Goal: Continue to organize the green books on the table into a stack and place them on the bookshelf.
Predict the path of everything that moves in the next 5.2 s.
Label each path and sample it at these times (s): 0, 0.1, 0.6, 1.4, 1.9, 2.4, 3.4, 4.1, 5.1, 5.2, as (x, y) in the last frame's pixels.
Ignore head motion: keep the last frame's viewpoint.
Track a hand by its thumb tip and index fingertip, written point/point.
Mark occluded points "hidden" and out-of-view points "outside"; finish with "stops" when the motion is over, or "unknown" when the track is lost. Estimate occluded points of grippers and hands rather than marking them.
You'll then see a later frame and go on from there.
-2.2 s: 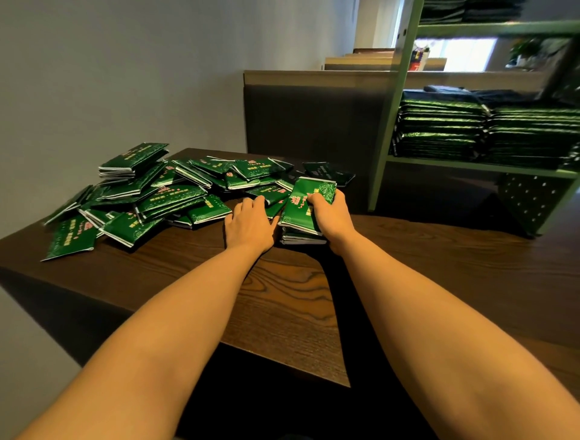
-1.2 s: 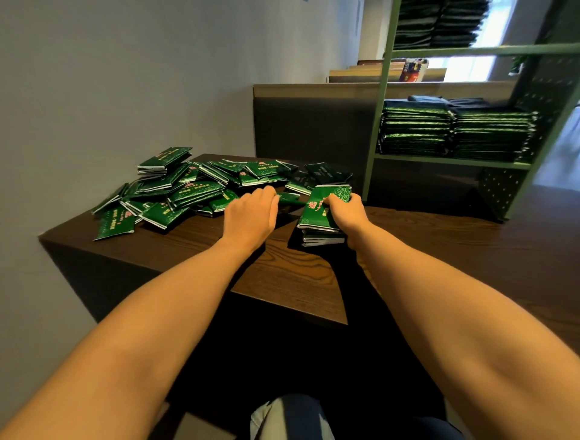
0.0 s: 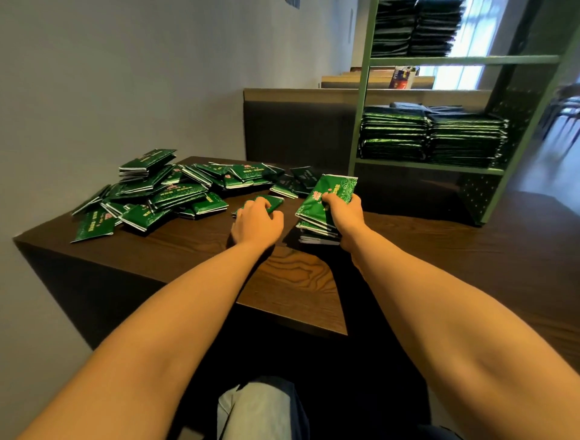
stack of green books: (324, 208) (322, 211) (323, 211) (307, 203) (283, 205) (280, 207) (289, 209) (345, 213) (353, 220) (357, 225)
green book: (266, 203) (267, 204) (278, 210) (280, 193) hidden hidden hidden hidden hidden hidden
green book: (208, 204) (208, 204) (208, 204) (208, 204) (208, 204) (209, 205) (232, 213) (317, 201) hidden hidden
left hand: (276, 210)/(269, 206) (272, 213)/(256, 200) (273, 214)/(263, 209) (277, 202)/(281, 210) (243, 203)/(239, 214) (218, 218)/(200, 209) (227, 214)/(229, 211) (309, 211)/(315, 207) (349, 213)/(344, 195) (353, 218)/(351, 199)
right hand: (321, 199)/(333, 197) (320, 199)/(331, 198) (323, 200)/(332, 200) (315, 186)/(298, 193) (281, 190)/(278, 200) (278, 195)/(278, 205) (285, 192)/(285, 203) (355, 190)/(333, 195) (353, 230)/(360, 191) (357, 239)/(363, 197)

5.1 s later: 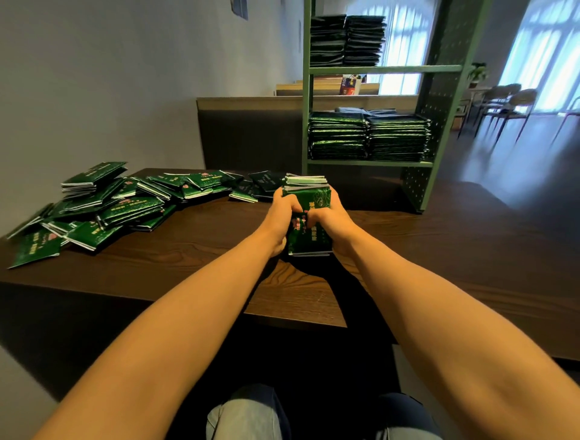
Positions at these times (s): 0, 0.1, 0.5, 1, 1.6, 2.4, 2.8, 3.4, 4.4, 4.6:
stack of green books: (307, 216) (311, 221) (308, 214) (306, 213) (312, 208) (320, 234) (319, 235) (317, 203) (334, 144) (367, 84)
left hand: (301, 210)/(298, 194) (305, 213)/(305, 197) (309, 220)/(300, 192) (304, 224)/(299, 196) (296, 213)/(276, 177) (309, 250)/(308, 219) (308, 253)/(311, 219) (317, 197)/(324, 211) (340, 107)/(336, 147) (379, 37)/(362, 94)
right hand: (307, 225)/(312, 189) (311, 233)/(315, 195) (312, 242)/(319, 196) (301, 246)/(315, 206) (317, 227)/(319, 191) (324, 250)/(322, 220) (324, 253)/(321, 222) (312, 218)/(309, 217) (340, 140)/(328, 146) (375, 68)/(357, 86)

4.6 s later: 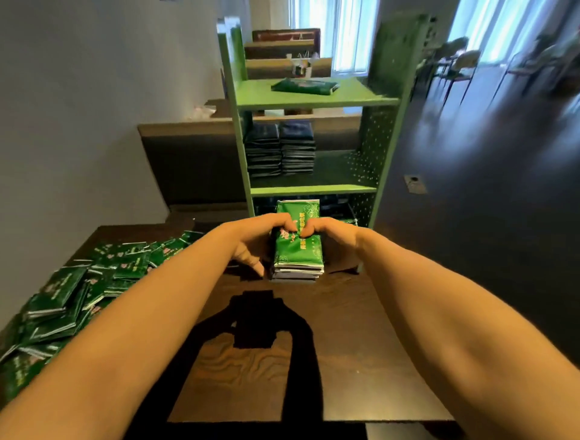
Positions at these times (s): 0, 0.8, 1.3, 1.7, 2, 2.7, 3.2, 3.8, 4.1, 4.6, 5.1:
stack of green books: (298, 240) (341, 165) (332, 157) (329, 159) (329, 157) (331, 157) (333, 148) stops
left hand: (301, 236)/(296, 240) (316, 135)/(306, 137) (318, 167)/(311, 141) (316, 173)/(317, 130) (322, 167)/(317, 130) (325, 161)/(317, 129) (319, 157)/(309, 157) (237, 331)/(229, 331) (201, 334)/(189, 323) (212, 286)/(196, 269) (202, 279)/(198, 272)
right hand: (302, 241)/(290, 246) (341, 139)/(361, 150) (329, 124)/(329, 138) (326, 131)/(328, 142) (337, 135)/(331, 141) (346, 124)/(345, 132) (342, 140)/(342, 143) (260, 311)/(263, 307) (220, 321)/(226, 310) (219, 281)/(226, 263) (220, 279)/(223, 267)

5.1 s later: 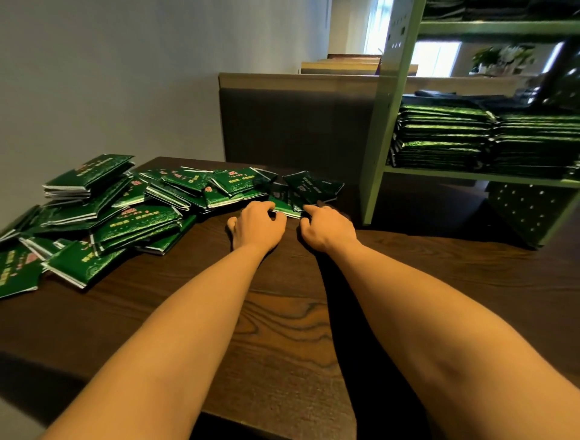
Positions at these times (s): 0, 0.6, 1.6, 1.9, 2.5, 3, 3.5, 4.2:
stack of green books: (313, 193) (339, 239) (382, 236) (362, 228) (392, 233) (395, 242) (378, 250) (366, 241)
green book: (285, 208) (300, 261) (315, 261) (333, 251) hidden hidden hidden hidden
green book: hidden (334, 276) (388, 301) (388, 301) (388, 301) (373, 274) (362, 273) hidden
left hand: (279, 208)/(272, 202) (295, 250)/(274, 239) (294, 253)/(301, 243) (322, 240)/(328, 228) (356, 230)/(358, 232) (357, 262)/(345, 247) (340, 264)/(339, 240) (327, 225)/(322, 220)
right hand: (303, 216)/(305, 206) (343, 270)/(337, 267) (401, 241)/(396, 247) (380, 240)/(377, 244) (405, 246)/(401, 230) (414, 250)/(409, 236) (394, 253)/(393, 240) (368, 233)/(369, 235)

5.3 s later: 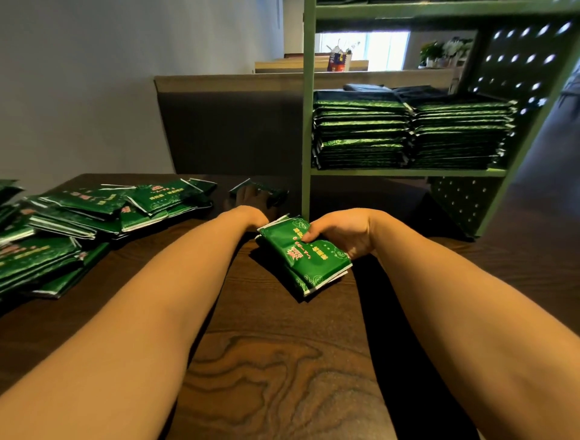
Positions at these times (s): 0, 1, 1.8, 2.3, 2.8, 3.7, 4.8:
stack of green books: (304, 255) (314, 292) (279, 279) (170, 283) (175, 286) (176, 286) (195, 291)
green book: (258, 192) (251, 288) (245, 273) hidden hidden hidden hidden
green book: hidden hidden hidden hidden (50, 261) (87, 271) (160, 274)
left hand: (273, 218)/(261, 206) (265, 292)/(220, 282) (234, 278)/(243, 242) (91, 288)/(84, 256) (92, 293)/(17, 256) (86, 289)/(75, 279) (146, 279)/(126, 252)
right hand: (303, 242)/(292, 251) (318, 277)/(315, 282) (282, 272)/(278, 258) (173, 274)/(179, 262) (172, 269)/(188, 265) (162, 277)/(189, 261) (184, 242)/(207, 248)

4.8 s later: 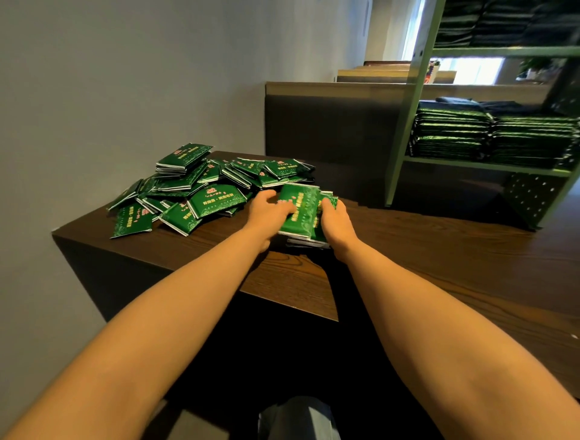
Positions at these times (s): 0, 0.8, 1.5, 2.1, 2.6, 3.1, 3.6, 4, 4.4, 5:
stack of green books: (313, 227) (308, 222) (308, 222) (313, 221) (313, 219) (299, 219) (293, 220) (293, 220) (295, 224) (295, 216)
green book: (217, 199) (220, 196) (263, 198) (310, 205) hidden hidden hidden hidden hidden hidden
green book: hidden hidden (191, 210) (191, 210) (191, 210) (185, 210) (206, 203) (219, 199) (282, 198) (290, 202)
left hand: (294, 208)/(278, 194) (245, 218)/(226, 211) (253, 209)/(256, 192) (316, 217)/(320, 205) (300, 213)/(299, 204) (233, 216)/(222, 197) (216, 224)/(199, 207) (219, 205)/(215, 197) (290, 208)/(279, 204) (260, 203)/(262, 193)
right hand: (317, 191)/(321, 202) (311, 211)/(318, 206) (311, 209)/(320, 204) (327, 181)/(322, 199) (318, 205)/(321, 201) (298, 209)/(311, 199) (293, 210)/(305, 200) (291, 211)/(305, 201) (307, 182)/(304, 197) (294, 208)/(296, 201)

